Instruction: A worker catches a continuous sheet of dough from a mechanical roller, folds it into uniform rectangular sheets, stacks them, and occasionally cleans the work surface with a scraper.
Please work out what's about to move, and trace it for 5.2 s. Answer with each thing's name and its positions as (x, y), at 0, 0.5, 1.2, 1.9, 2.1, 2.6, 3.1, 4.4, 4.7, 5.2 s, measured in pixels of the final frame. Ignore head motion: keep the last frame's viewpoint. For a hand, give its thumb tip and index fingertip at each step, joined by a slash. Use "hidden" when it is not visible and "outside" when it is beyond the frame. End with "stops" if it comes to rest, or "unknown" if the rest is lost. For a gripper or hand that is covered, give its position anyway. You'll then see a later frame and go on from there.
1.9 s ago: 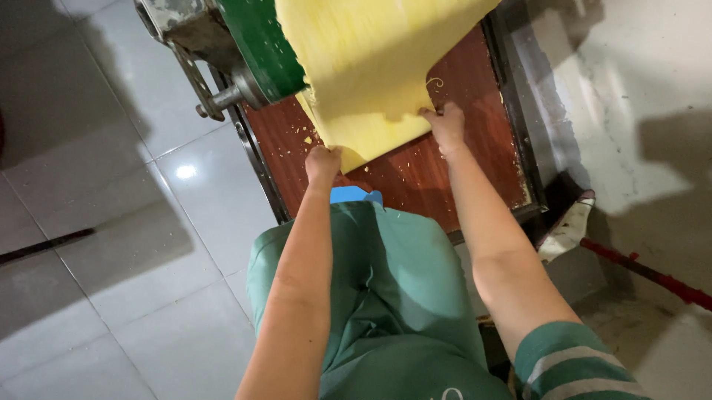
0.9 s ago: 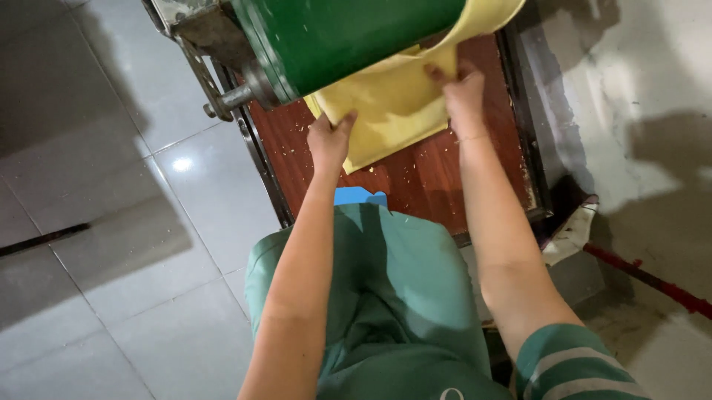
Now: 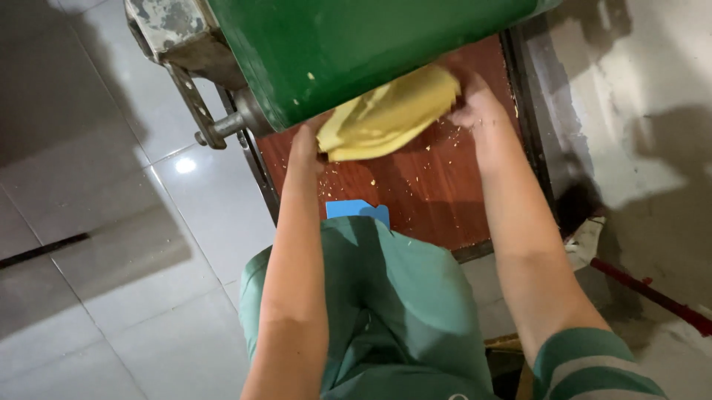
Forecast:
yellow dough sheet: (387, 113) (385, 118) (376, 120) (376, 120) (376, 120) (376, 120) (376, 120) (376, 120) (376, 120) (369, 118)
blue plastic scraper: (355, 211) (351, 212) (465, 193) (480, 141) (457, 202) (439, 213) (478, 180) (431, 210) (438, 215) (405, 158)
bunch of dough crumbs: hidden hidden hidden hidden (415, 171) (398, 176) (394, 192) (424, 200) (428, 206) (394, 138)
left hand: (332, 112)/(329, 123) (332, 119)/(334, 130) (297, 130)/(291, 126) (381, 239)/(375, 199) (409, 237)/(403, 194) (404, 227)/(399, 186) (377, 243)/(377, 189) (412, 184)/(415, 147) (383, 160)/(390, 133) (358, 106)/(354, 85)
right hand: (449, 65)/(433, 78) (373, 218)/(362, 205) (485, 194)/(494, 190) (466, 154)/(455, 141) (445, 214)/(435, 199) (428, 223)/(422, 203) (473, 206)/(476, 195) (438, 209)/(446, 202) (447, 210)/(452, 200) (416, 143)/(425, 143)

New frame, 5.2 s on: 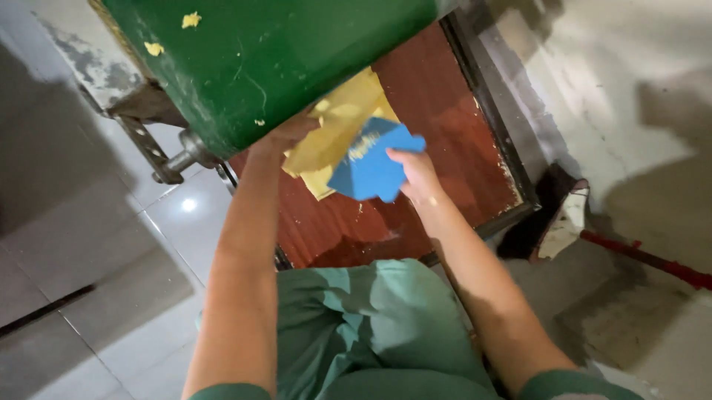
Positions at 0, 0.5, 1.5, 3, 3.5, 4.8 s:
yellow dough sheet: (337, 131) (338, 129) (342, 160) (342, 160) (342, 160) hidden
yellow dough sheet: hidden hidden (277, 36) (312, 52) (315, 63) (328, 94)
blue plastic scraper: (375, 162) (448, 194) (426, 192) stops
left hand: (326, 121)/(321, 102) (347, 159)/(362, 146) (302, 199)/(302, 186) (271, 130)/(274, 120) (272, 148)/(277, 142) (308, 166)/(278, 157)
right hand: (381, 147)/(393, 145) (458, 184)/(465, 184) (457, 237)/(459, 228) (390, 72)/(380, 61) (403, 89)/(400, 59) (386, 135)/(403, 131)

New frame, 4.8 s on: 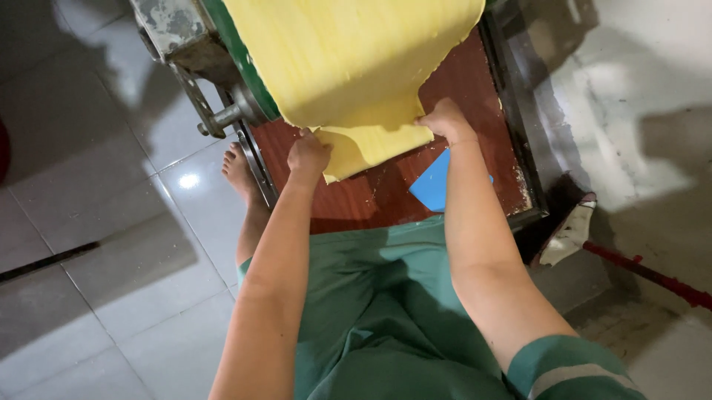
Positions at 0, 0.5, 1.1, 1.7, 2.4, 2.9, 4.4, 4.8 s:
yellow dough sheet: (362, 76) (362, 71) (367, 77) (371, 90) (366, 100) (360, 98) (372, 98) (371, 102)
left hand: (332, 146)/(303, 134) (330, 132)/(288, 137) (336, 123)/(333, 115) (346, 151)/(329, 128) (344, 171)/(329, 173) (336, 137)/(305, 124) (351, 138)/(336, 136) (351, 151)/(330, 146)
right hand: (414, 123)/(431, 122) (428, 69)/(446, 33) (435, 84)/(439, 68) (424, 125)/(450, 119) (411, 145)/(432, 139) (421, 93)/(441, 74) (430, 103)/(431, 96) (419, 119)/(427, 118)

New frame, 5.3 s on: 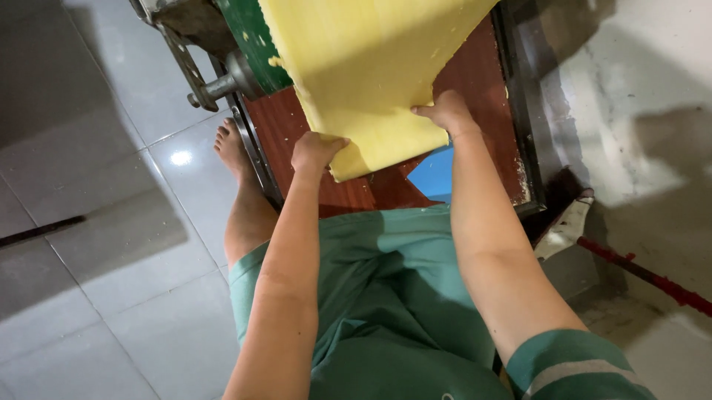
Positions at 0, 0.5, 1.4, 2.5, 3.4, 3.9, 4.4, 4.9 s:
yellow dough sheet: (373, 83) (367, 76) (386, 70) (379, 84) (373, 74) (378, 68) (381, 76) (379, 81)
left hand: (345, 143)/(323, 145) (333, 119)/(290, 93) (351, 99)/(344, 82) (357, 146)/(337, 144) (345, 118)/(301, 86) (351, 97)/(343, 91) (348, 98)/(346, 102) (344, 115)/(332, 117)
right hand: (412, 114)/(435, 115) (433, 67)/(465, 35) (469, 48)/(472, 34) (433, 123)/(442, 117) (437, 49)/(460, 5) (455, 45)/(459, 34) (453, 67)/(451, 51) (436, 114)/(442, 103)

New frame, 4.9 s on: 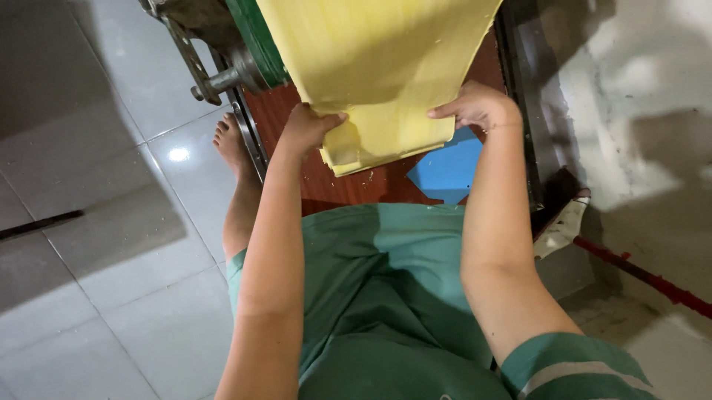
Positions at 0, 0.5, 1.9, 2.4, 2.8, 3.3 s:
yellow dough sheet: (378, 80) (367, 82) (374, 81) (373, 84) (369, 87) (370, 111)
left hand: (343, 113)/(331, 115) (342, 125)/(321, 132) (345, 113)/(339, 113) (343, 142)/(329, 138) (339, 150)/(318, 158) (317, 111)/(298, 106)
right hand: (434, 113)/(440, 102) (410, 121)/(431, 118) (445, 91)/(441, 77) (429, 122)/(442, 116) (421, 120)/(442, 121) (436, 82)/(455, 73)

